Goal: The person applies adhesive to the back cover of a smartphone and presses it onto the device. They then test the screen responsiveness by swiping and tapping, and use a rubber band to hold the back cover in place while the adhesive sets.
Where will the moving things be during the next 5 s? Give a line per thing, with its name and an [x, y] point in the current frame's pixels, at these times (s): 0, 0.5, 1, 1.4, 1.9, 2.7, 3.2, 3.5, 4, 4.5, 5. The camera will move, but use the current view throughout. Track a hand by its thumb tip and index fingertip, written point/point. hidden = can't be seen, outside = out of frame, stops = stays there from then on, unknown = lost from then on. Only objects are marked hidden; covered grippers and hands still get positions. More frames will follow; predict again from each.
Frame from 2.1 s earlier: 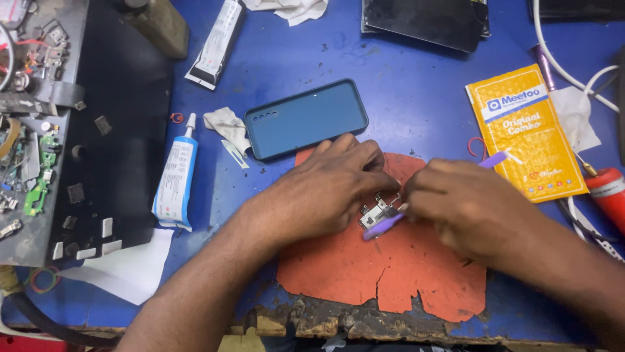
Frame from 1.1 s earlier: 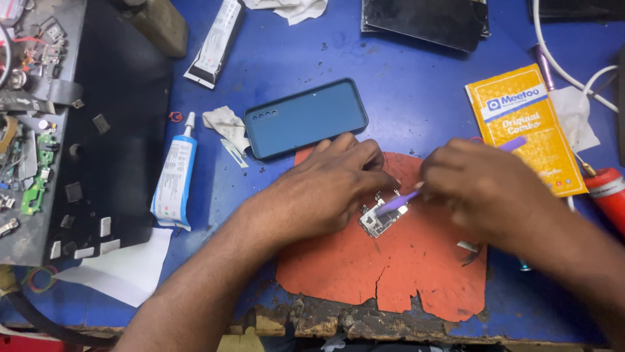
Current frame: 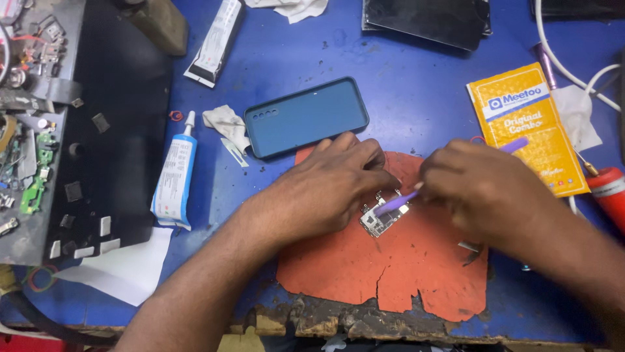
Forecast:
purple toothbrush: [450, 176] [455, 178] [441, 191] [456, 172] [444, 180] [444, 183] [436, 194] [439, 189] [436, 197] [451, 180] [457, 175]
right hand: [444, 203]/[427, 198] [448, 208]/[427, 201] [446, 216]/[427, 203] [438, 208]/[426, 195] [437, 212]/[418, 205] [435, 216]/[415, 204] [436, 206]/[412, 200] [443, 212]/[420, 203] [452, 224]/[419, 205] [444, 205]/[423, 194] [444, 207]/[422, 196]

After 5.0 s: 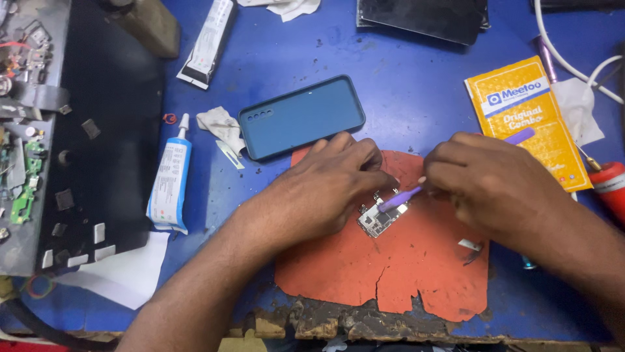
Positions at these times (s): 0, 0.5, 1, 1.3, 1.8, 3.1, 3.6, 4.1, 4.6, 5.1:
purple toothbrush: [456, 170] [441, 183] [438, 189] [434, 191] [447, 178] [442, 186] [437, 192] [456, 166] [447, 178] [427, 197]
right hand: [443, 204]/[421, 193] [447, 216]/[421, 201] [458, 217]/[423, 201] [451, 215]/[421, 197] [438, 201]/[420, 193] [453, 215]/[427, 202] [455, 222]/[421, 203] [441, 201]/[421, 187] [445, 216]/[422, 199] [434, 214]/[410, 201]

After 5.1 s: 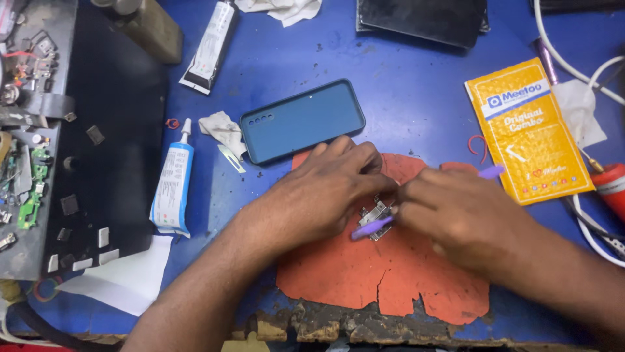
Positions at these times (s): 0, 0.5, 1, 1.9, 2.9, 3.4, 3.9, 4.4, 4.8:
purple toothbrush: [428, 201] [430, 203] [440, 187] [426, 202] [447, 175] [440, 177] [429, 187] [425, 192] [437, 174]
small phone circuit board: [378, 219] [379, 220] [382, 220] [380, 219] [384, 220] [385, 222] [385, 218] [386, 214] [389, 212]
left hand: [361, 203]/[395, 191] [358, 202]/[397, 188] [365, 203]/[394, 190] [358, 205]/[394, 189] [359, 201]/[395, 193] [375, 201]/[392, 191] [360, 188]/[383, 177] [366, 186]/[387, 172] [364, 183]/[386, 172]
right hand: [435, 218]/[411, 206] [444, 229]/[417, 207] [435, 213]/[413, 201] [444, 228]/[408, 204] [436, 211]/[414, 199] [436, 202]/[409, 200] [436, 208]/[413, 201] [443, 208]/[414, 201] [435, 201]/[417, 197]

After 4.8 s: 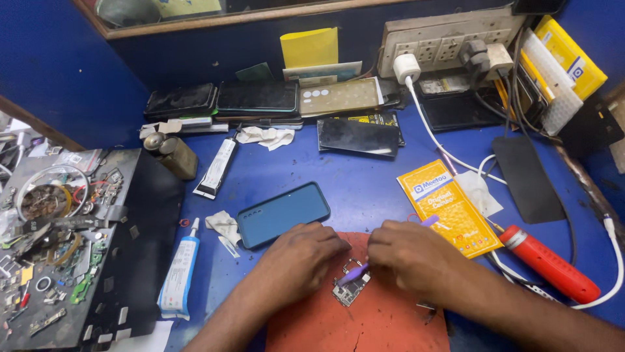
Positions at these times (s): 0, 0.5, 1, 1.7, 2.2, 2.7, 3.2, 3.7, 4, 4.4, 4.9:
purple toothbrush: [388, 250] [389, 250] [385, 257] [379, 271] [383, 263] [415, 205] [412, 203] stops
small phone circuit board: [351, 286] [351, 284] [351, 283] [345, 286] [348, 287] [345, 289] [323, 259] hidden hidden hidden [289, 268]
left hand: [328, 263]/[344, 252] [328, 263]/[344, 253] [329, 264]/[344, 255] [331, 264]/[345, 256] [331, 265]/[344, 257] [352, 310]/[358, 270] [329, 267]/[340, 243] [313, 255]/[328, 224] [315, 258]/[326, 231] [313, 254]/[320, 235] [268, 218]/[265, 177]
right hand: [389, 274]/[373, 271] [392, 276]/[371, 273] [388, 278]/[369, 274] [392, 286]/[370, 277] [389, 276]/[369, 271] [416, 213]/[413, 196] [384, 203]/[377, 174] outside outside outside [321, 190]/[321, 151]

